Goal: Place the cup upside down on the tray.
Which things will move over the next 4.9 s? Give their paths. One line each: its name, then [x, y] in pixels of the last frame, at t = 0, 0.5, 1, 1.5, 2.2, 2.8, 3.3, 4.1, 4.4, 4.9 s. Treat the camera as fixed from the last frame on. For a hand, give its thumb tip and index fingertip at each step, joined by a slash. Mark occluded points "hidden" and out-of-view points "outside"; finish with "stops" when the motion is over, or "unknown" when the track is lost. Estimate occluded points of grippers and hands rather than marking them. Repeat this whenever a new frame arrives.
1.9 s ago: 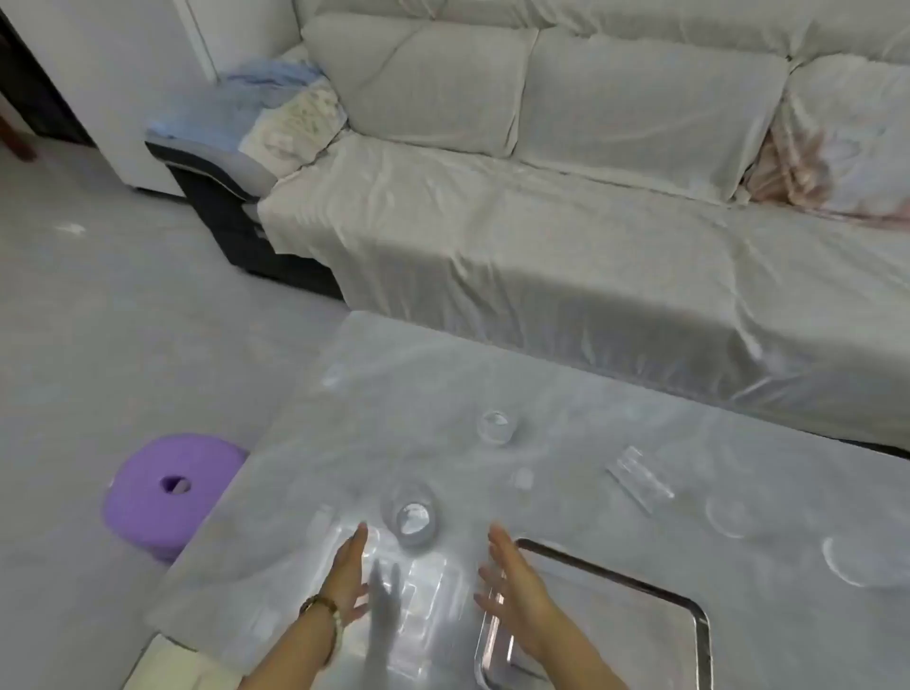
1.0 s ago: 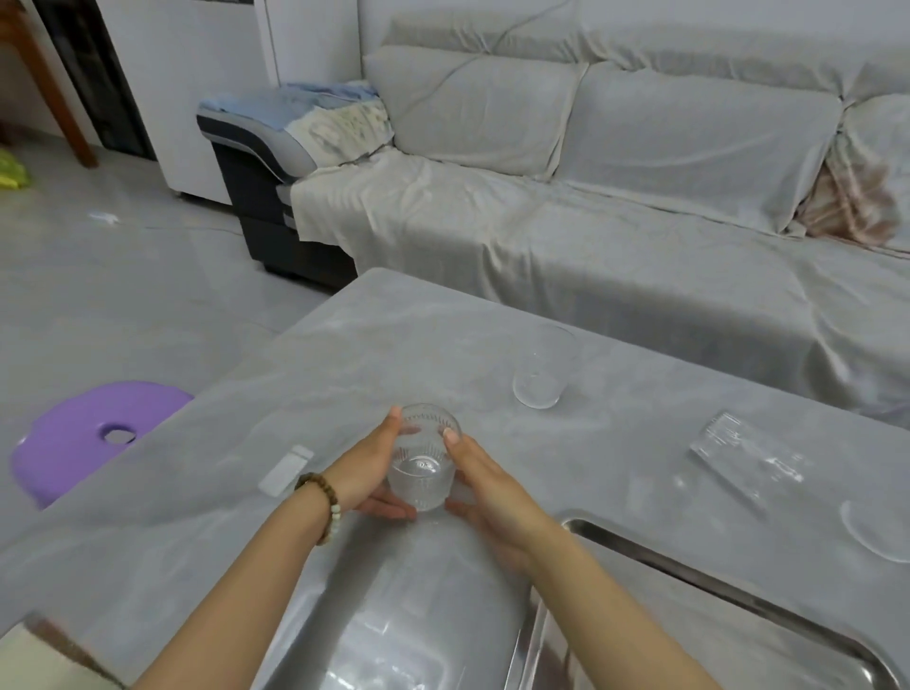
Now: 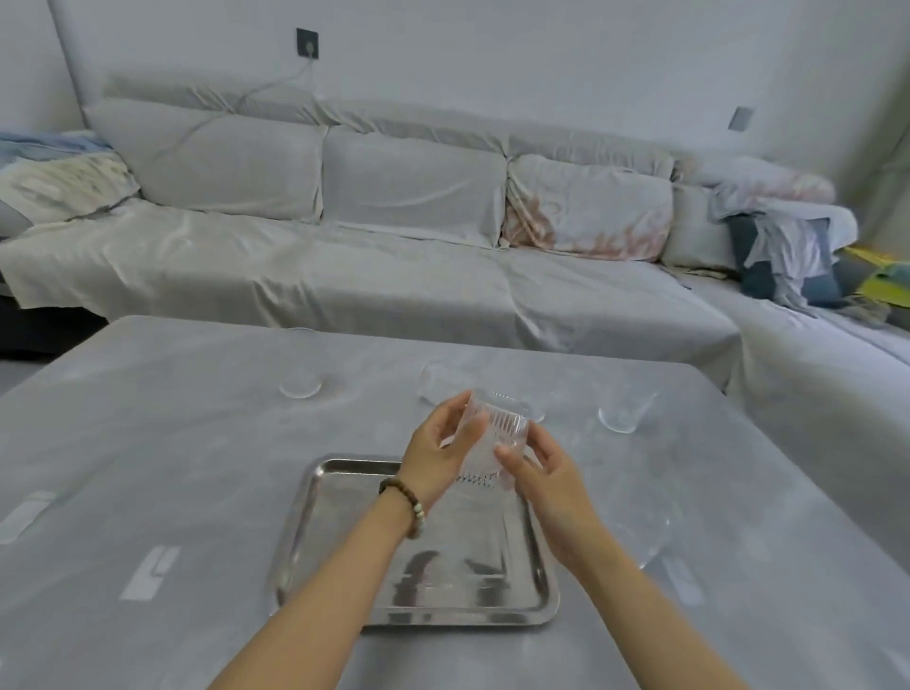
clear ribbed glass cup: [491, 438] [502, 480] stops
clear ribbed glass cup: [445, 387] [445, 387] [445, 387] [445, 387] [450, 387] [447, 358] [431, 436] [434, 473] stops
left hand: [488, 414]/[482, 395] [500, 446]/[501, 435] [494, 454]/[495, 442] [410, 384]/[410, 387] [427, 373]/[423, 380] [429, 334]/[431, 335] [441, 434]/[416, 394] [452, 477]/[427, 432] [452, 484]/[432, 433] [452, 487]/[435, 434]
right hand: [492, 447]/[495, 417] [498, 499]/[521, 443] [492, 502]/[512, 447] [507, 381]/[512, 358] [452, 382]/[469, 379] [470, 385]/[471, 355] [491, 464]/[503, 430] stops

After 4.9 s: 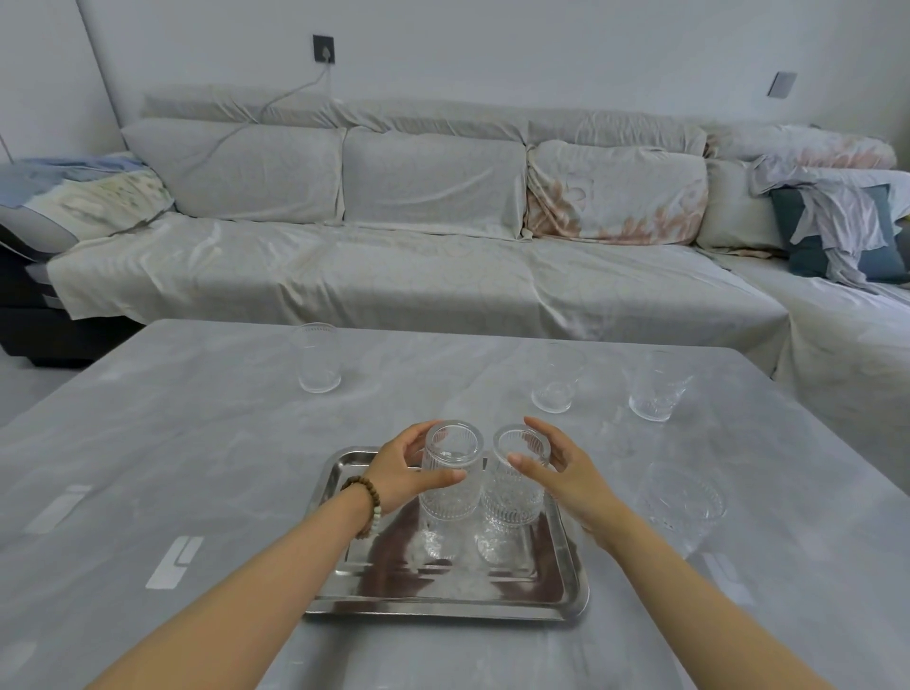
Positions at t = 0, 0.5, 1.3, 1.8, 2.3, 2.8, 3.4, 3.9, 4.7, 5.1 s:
clear ribbed glass cup: [318, 359] [318, 359] [316, 357] [314, 321] [366, 386] [379, 453] [379, 470] [384, 472] stops
left hand: [467, 477]/[450, 424] [355, 386]/[346, 363] [326, 345]/[301, 325] [280, 298]/[292, 302] [315, 356]/[346, 367] [326, 418]/[354, 429] [355, 431]/[379, 437] [394, 458]/[384, 422] [395, 385]/[393, 377] [502, 340]/[493, 344]
right hand: [507, 456]/[520, 416] [440, 381]/[451, 351] [346, 338]/[340, 353] [347, 311]/[340, 313] [385, 372]/[406, 351] [365, 441]/[384, 398] [362, 469]/[373, 407] [423, 468]/[424, 417] [496, 384]/[490, 376] [611, 353]/[596, 370]

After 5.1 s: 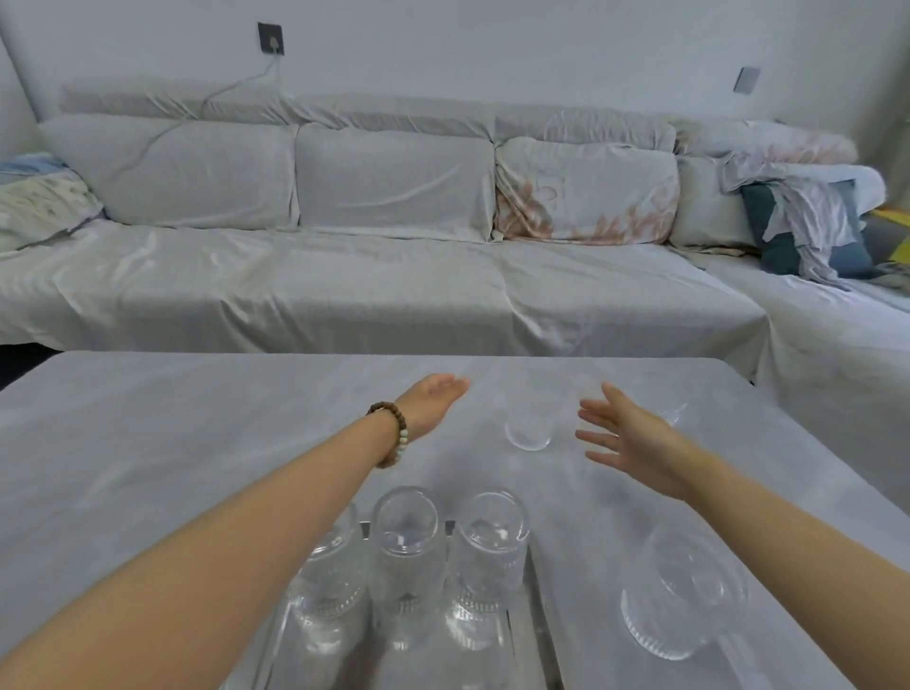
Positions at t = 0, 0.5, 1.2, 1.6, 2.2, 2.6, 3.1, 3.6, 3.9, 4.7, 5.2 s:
clear ribbed glass cup: [530, 413] [534, 409] [509, 364] [378, 493] [474, 627] [500, 647] [503, 634] stops
clear ribbed glass cup: [680, 595] [680, 595] [680, 595] [680, 595] [680, 595] [680, 595] [680, 595] [680, 595] [675, 603] [525, 523] [324, 605]
left hand: [466, 377]/[457, 377] [556, 405]/[515, 364] [494, 343]/[471, 347] [320, 523]/[354, 491] [426, 602]/[444, 572] [481, 622]/[477, 585] [483, 618]/[478, 587] [507, 545]/[497, 507] [536, 559]/[511, 496] [496, 533]/[494, 516] [305, 614]/[298, 491]
right hand: [595, 387]/[578, 403] [592, 386]/[561, 412] [554, 390]/[521, 385] [420, 504]/[428, 436] [458, 666]/[485, 555] outside/[506, 584] [488, 680]/[507, 575] [637, 591]/[643, 523] [629, 585]/[649, 494] [571, 484]/[568, 458] [443, 605]/[441, 556]

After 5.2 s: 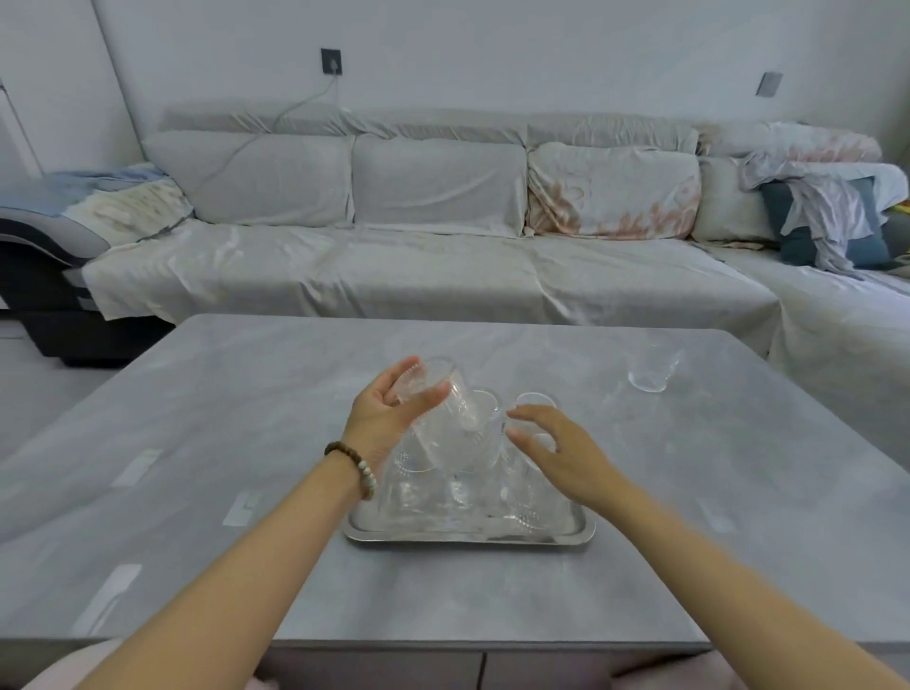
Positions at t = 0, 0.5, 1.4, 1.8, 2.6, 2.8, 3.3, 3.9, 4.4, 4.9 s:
clear ribbed glass cup: [444, 414] [471, 462] [475, 481] stops
clear ribbed glass cup: [654, 364] [654, 364] [654, 364] [654, 364] [656, 358] [656, 359] [644, 323] [467, 344] [407, 441] [413, 469]
left hand: [449, 389]/[424, 357] [498, 465]/[464, 418] [483, 430]/[470, 402] [540, 334]/[533, 326] [678, 359]/[649, 332] [682, 355]/[647, 334] [655, 294]/[620, 306] [441, 353]/[434, 342] [372, 431]/[387, 423] [398, 442]/[399, 436]
right hand: [509, 427]/[505, 410] [520, 420]/[493, 421] [518, 422]/[493, 434] [630, 377]/[625, 369] [659, 382]/[670, 358] [661, 380]/[669, 359] [665, 343]/[643, 339] [495, 348]/[504, 312] [405, 440]/[412, 385] [405, 471]/[406, 415]

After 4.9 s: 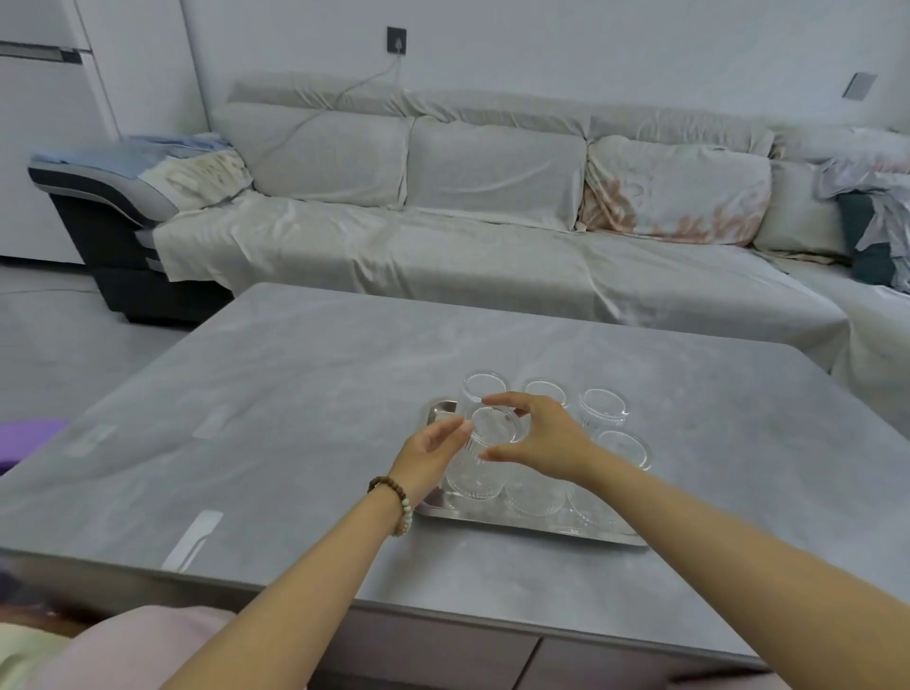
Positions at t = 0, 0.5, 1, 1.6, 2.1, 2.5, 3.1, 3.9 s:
clear ribbed glass cup: [483, 452] [480, 460] [479, 459] [480, 458] [473, 454] [468, 453] [475, 470] [475, 470]
left hand: [471, 425]/[466, 418] [464, 426]/[466, 426] [476, 435]/[453, 405] [509, 492]/[462, 398] [494, 494]/[461, 409] [492, 491]/[462, 410] [528, 480]/[523, 391] [531, 459]/[524, 402]
right hand: [478, 454]/[479, 399] [469, 458]/[476, 406] [517, 449]/[530, 375] [592, 519]/[623, 421] [578, 509]/[605, 420] [573, 507]/[601, 428] [574, 474]/[565, 407] [568, 460]/[551, 420]

